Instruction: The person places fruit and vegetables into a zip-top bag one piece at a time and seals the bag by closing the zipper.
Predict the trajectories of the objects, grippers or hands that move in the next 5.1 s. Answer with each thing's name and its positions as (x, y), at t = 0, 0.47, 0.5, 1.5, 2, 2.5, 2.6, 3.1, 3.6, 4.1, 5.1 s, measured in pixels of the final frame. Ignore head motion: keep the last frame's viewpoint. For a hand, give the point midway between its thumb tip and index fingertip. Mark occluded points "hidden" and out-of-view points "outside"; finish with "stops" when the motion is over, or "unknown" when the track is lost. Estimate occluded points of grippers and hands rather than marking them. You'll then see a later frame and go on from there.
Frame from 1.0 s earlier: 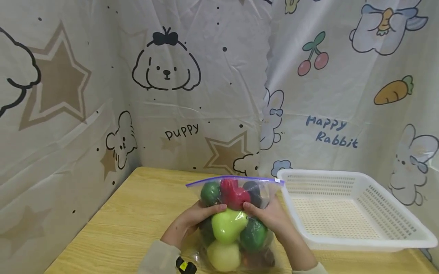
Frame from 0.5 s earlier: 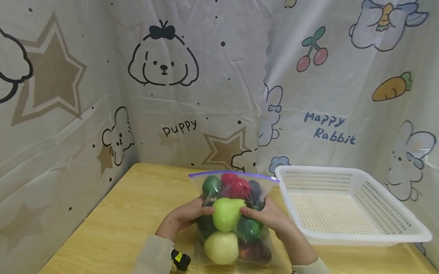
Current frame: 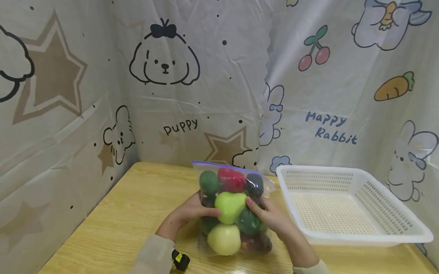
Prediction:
left hand: (217, 195) (218, 198) (219, 199) (213, 198) (213, 191) (208, 186) (207, 186) (208, 190) (223, 204) (213, 191) (230, 207)
right hand: (242, 196) (246, 190) (245, 192) (239, 204) (238, 198) (239, 198) (238, 199) (240, 198) (242, 197) (250, 195) (241, 205)

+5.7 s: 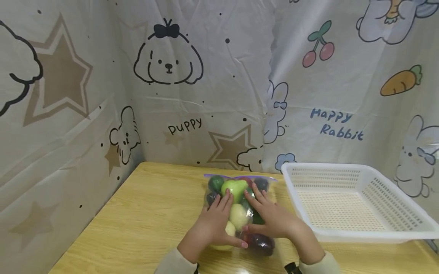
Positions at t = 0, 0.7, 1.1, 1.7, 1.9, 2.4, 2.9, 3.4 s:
clear zip-top bag of fruit and vegetables: (239, 215) (238, 209) (240, 210) (239, 210) (238, 205) (239, 195) (242, 194) (244, 194)
white plastic basket: (348, 203) (348, 203) (348, 203) (348, 203) (348, 203) (348, 203) (352, 199) (345, 184)
left hand: (234, 213) (242, 213) (237, 212) (228, 215) (227, 212) (231, 204) stops
right hand: (238, 204) (239, 193) (241, 193) (253, 216) (254, 211) (256, 204) (299, 217) (296, 198)

